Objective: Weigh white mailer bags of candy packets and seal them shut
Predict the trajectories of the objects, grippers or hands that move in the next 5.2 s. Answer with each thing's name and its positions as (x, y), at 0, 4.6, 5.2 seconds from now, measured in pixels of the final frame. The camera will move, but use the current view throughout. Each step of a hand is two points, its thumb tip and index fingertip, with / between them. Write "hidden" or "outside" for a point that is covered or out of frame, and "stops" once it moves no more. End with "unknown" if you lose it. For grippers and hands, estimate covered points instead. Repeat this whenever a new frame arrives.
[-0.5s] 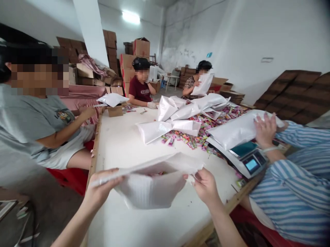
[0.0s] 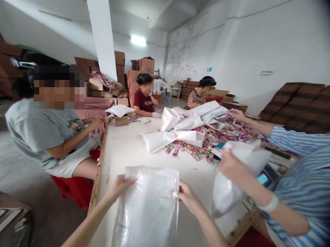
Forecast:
white bubble mailer bag: (148, 208) (142, 222) (140, 210)
left hand: (135, 179)/(132, 185) (139, 184)/(139, 184) (134, 189)/(133, 185)
right hand: (173, 193)/(172, 190) (211, 238)/(209, 236) (166, 197)/(166, 191)

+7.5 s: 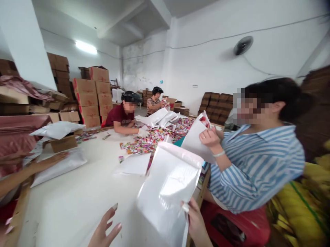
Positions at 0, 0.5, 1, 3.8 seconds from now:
white bubble mailer bag: (168, 191) (126, 217) outside outside
right hand: (183, 203)/(181, 193) outside/(157, 229) (148, 219)/(152, 224) outside

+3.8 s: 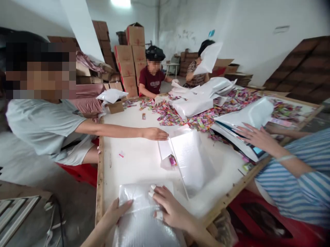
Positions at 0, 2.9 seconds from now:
white bubble mailer bag: (145, 216) (129, 100)
white bubble mailer bag: (192, 161) (189, 129)
left hand: (135, 201)/(133, 205) (191, 99)/(190, 103)
right hand: (154, 217)/(148, 196) (191, 139)/(192, 124)

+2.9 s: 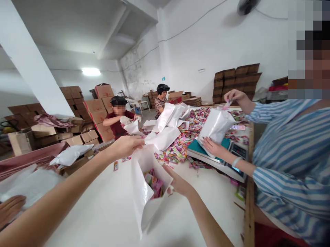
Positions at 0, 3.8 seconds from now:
white bubble mailer bag: (148, 185) outside
left hand: (141, 146)/(143, 150) (132, 240)/(137, 228)
right hand: (160, 193)/(158, 168) outside

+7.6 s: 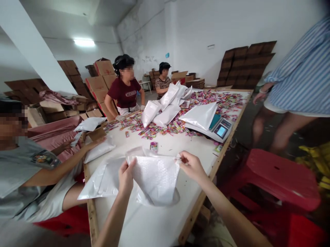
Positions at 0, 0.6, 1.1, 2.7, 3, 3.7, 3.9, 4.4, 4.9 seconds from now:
white bubble mailer bag: (156, 178) (155, 176) (152, 177) (146, 173) (145, 191) (152, 211) (153, 212) (150, 204) (149, 195)
white adhesive backing strip: hidden hidden hidden hidden hidden (147, 167) (147, 169) (137, 165) (240, 209)
left hand: (136, 160)/(135, 161) (136, 153)/(136, 149) (131, 146)/(128, 151) unknown
right hand: (177, 161)/(179, 162) (174, 154)/(168, 149) (148, 155)/(146, 146) (178, 159)/(180, 162) (175, 163)/(174, 161) (145, 188)/(141, 181) (146, 185)/(143, 181) (138, 159)/(137, 160) (248, 200)/(250, 201)

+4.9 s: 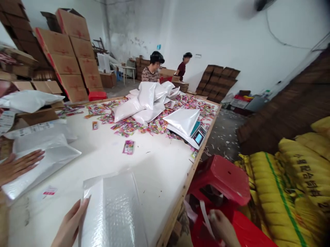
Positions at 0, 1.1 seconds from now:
white bubble mailer bag: (112, 214) outside
left hand: (89, 198)/(90, 199) (82, 223)/(77, 228)
right hand: (214, 210)/(216, 210) (136, 199)/(136, 201)

